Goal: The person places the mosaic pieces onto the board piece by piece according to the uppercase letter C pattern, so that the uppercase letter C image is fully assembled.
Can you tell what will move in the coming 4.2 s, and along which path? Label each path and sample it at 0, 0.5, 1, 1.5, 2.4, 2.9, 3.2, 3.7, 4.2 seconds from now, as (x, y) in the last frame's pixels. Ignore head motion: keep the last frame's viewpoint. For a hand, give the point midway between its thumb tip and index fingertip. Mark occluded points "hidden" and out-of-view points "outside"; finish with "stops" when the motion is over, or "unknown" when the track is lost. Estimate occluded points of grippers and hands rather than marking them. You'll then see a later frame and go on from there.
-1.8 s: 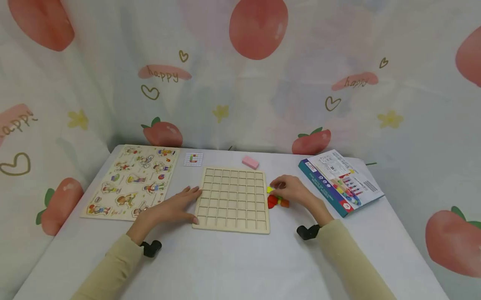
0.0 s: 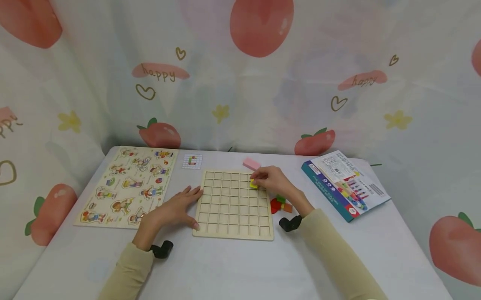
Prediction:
yellow mosaic piece: (253, 185) (244, 184) stops
right hand: (260, 181) (251, 180) (250, 182) (256, 181) (282, 188) (284, 196) (282, 201) (284, 204) (280, 196)

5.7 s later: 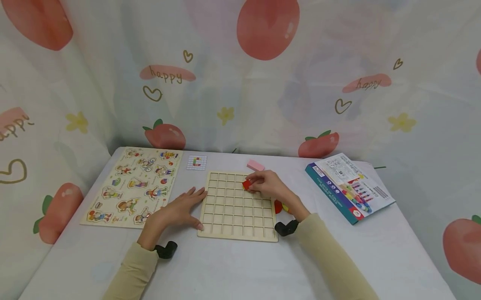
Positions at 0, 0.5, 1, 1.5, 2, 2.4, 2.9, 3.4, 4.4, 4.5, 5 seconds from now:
right hand: (256, 183) (251, 183) (248, 184) (249, 185) (257, 183) (268, 186) (285, 194) (291, 201) (293, 206) (292, 206) (292, 201)

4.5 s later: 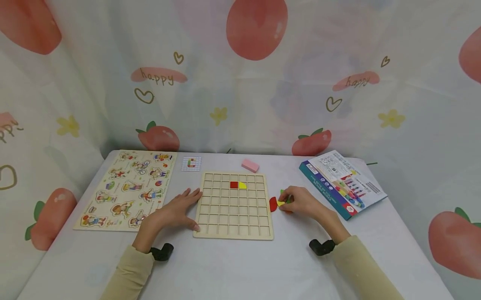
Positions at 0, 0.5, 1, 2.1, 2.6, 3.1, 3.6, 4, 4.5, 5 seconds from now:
yellow mosaic piece: (280, 203) (280, 199) (271, 192) (242, 188) (233, 184) (226, 185) stops
right hand: (287, 204) (286, 199) (277, 191) (250, 184) (241, 182) (235, 181) (235, 181) (235, 182) (244, 181) (256, 184)

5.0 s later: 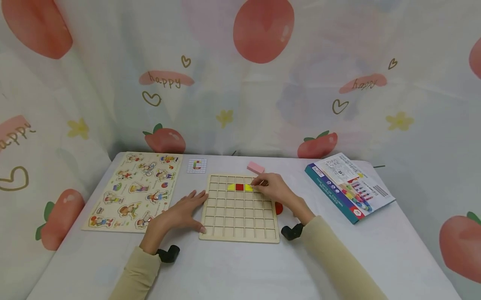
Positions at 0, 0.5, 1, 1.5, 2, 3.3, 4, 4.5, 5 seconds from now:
green square mosaic piece: (290, 198) (290, 198) (290, 198) (290, 198) (290, 196) (265, 191) (248, 190) (240, 191) (232, 192)
right hand: (261, 186) (275, 187) (290, 189) (296, 194) (295, 194) (274, 188) (258, 189) (249, 190) (241, 192)

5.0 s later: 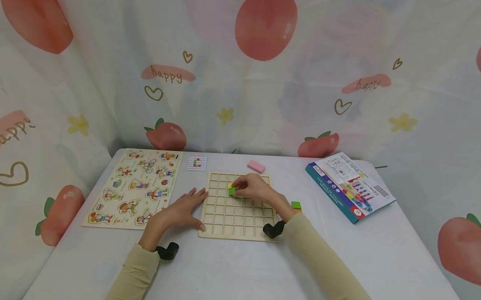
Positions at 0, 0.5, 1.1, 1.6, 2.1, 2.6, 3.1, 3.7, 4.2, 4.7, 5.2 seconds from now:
green square mosaic piece: (296, 205) (296, 205) (296, 205) hidden hidden hidden (296, 203) (296, 204) (287, 203) (273, 201) (257, 199)
right hand: (242, 191) (240, 192) (245, 191) (261, 192) (280, 196) (295, 198) (301, 201) (301, 202) (292, 198) (279, 196) (265, 195)

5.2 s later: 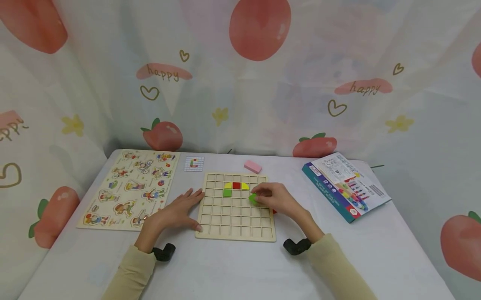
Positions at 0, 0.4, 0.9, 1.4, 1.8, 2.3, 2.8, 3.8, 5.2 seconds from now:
green square mosaic piece: (253, 199) (243, 198) (234, 199) (228, 200) stops
right hand: (262, 196) (252, 197) (243, 198) (236, 200) (236, 201) (244, 200) (261, 197) (284, 198) (283, 200)

